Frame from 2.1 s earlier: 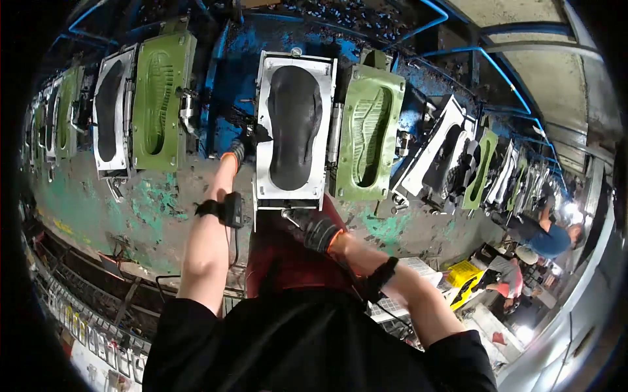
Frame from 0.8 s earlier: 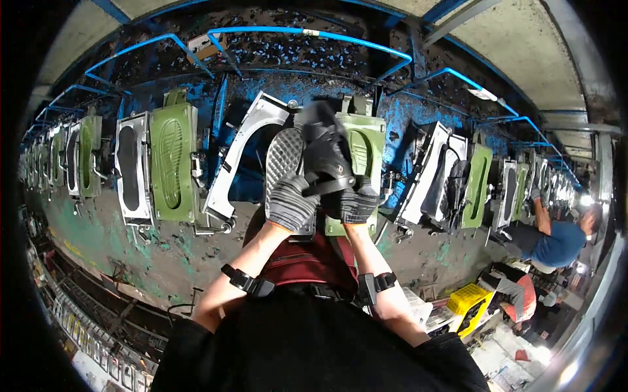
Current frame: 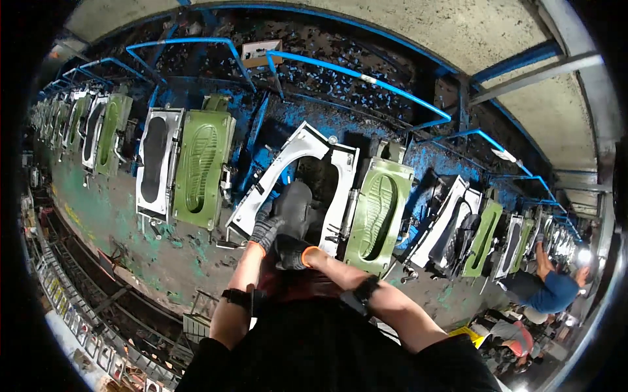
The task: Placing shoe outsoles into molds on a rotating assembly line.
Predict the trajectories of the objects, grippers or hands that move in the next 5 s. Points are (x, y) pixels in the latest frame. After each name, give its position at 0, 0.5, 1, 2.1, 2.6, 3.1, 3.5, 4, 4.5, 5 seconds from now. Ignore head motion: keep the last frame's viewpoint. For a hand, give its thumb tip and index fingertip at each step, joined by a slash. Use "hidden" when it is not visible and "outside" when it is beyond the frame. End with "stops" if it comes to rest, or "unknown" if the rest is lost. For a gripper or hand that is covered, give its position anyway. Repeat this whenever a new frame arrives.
black insole with patterned underside: (292, 218) (301, 201) (306, 207) (301, 211) (310, 211) stops
black insole with patterned underside: (446, 233) (446, 233) (446, 233) (446, 233) (446, 233) (446, 233) (446, 233) (454, 224) (424, 238) (431, 238)
black strapped sandal upper: (465, 240) (465, 240) (465, 240) (465, 240) (465, 240) (465, 240) (465, 240) (463, 231) (455, 187) (447, 205)
metal mold latch handle: (231, 244) (231, 244) (231, 244) hidden (296, 276) (307, 277) (296, 284) stops
left hand: (267, 227)/(259, 215) (301, 176)/(295, 175) (286, 248)/(283, 227) (318, 203)/(320, 181) (336, 215)/(329, 181) (258, 210)/(261, 209) (387, 256)/(389, 246) (451, 260)/(450, 251) (414, 261)/(412, 246) (424, 228)/(414, 224)
right hand: (266, 267)/(268, 254) (313, 214)/(316, 215) (278, 212)/(273, 205) (278, 282)/(296, 249) (288, 294)/(292, 281) (302, 288)/(294, 274) (375, 287)/(378, 279) (463, 252)/(462, 254) (456, 212)/(456, 216) (435, 231)/(435, 231)

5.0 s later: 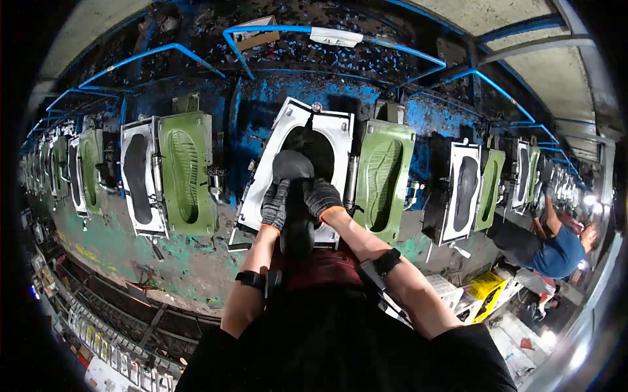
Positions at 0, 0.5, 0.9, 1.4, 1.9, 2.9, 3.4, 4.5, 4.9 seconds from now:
black insole with patterned underside: (295, 201) (300, 177) (302, 175) (305, 177) (302, 169) (299, 187) (301, 191) (291, 178) (291, 178)
hinged silver mold frame: (273, 169) (273, 169) (273, 169) (281, 179) (296, 189) stops
metal mold latch handle: (240, 246) (240, 246) (240, 246) (279, 250) (294, 256) (305, 262) (305, 264) (307, 263) (313, 264)
left hand: (281, 189)/(276, 184) (289, 167)/(281, 156) (285, 207)/(277, 188) (272, 258)/(255, 228) (309, 206)/(308, 196) (321, 174)/(310, 148) (324, 160)/(314, 142) (242, 158)/(248, 158) (282, 214)/(273, 195)
right hand: (294, 192)/(303, 191) (314, 192)/(318, 190) (288, 187)/(281, 179) (293, 184)/(283, 172) (319, 206)/(317, 201) (295, 259)/(309, 229) (297, 266)/(308, 229) (305, 271)/(300, 256) (308, 274)/(306, 259)

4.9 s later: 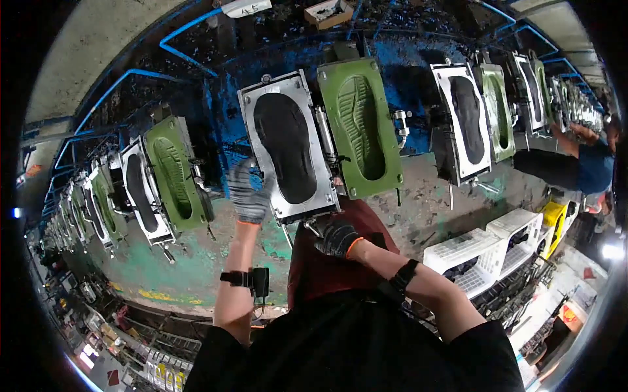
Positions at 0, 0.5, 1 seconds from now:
black insole with patterned underside: (286, 147) (277, 145) (299, 132)
metal mold latch handle: (312, 227) (323, 238) (323, 238)
left hand: (273, 180)/(260, 162) (277, 188)/(276, 183) (291, 175)/(292, 178)
right hand: (314, 242)/(311, 225) (295, 186)/(288, 176) (308, 167)/(310, 168)

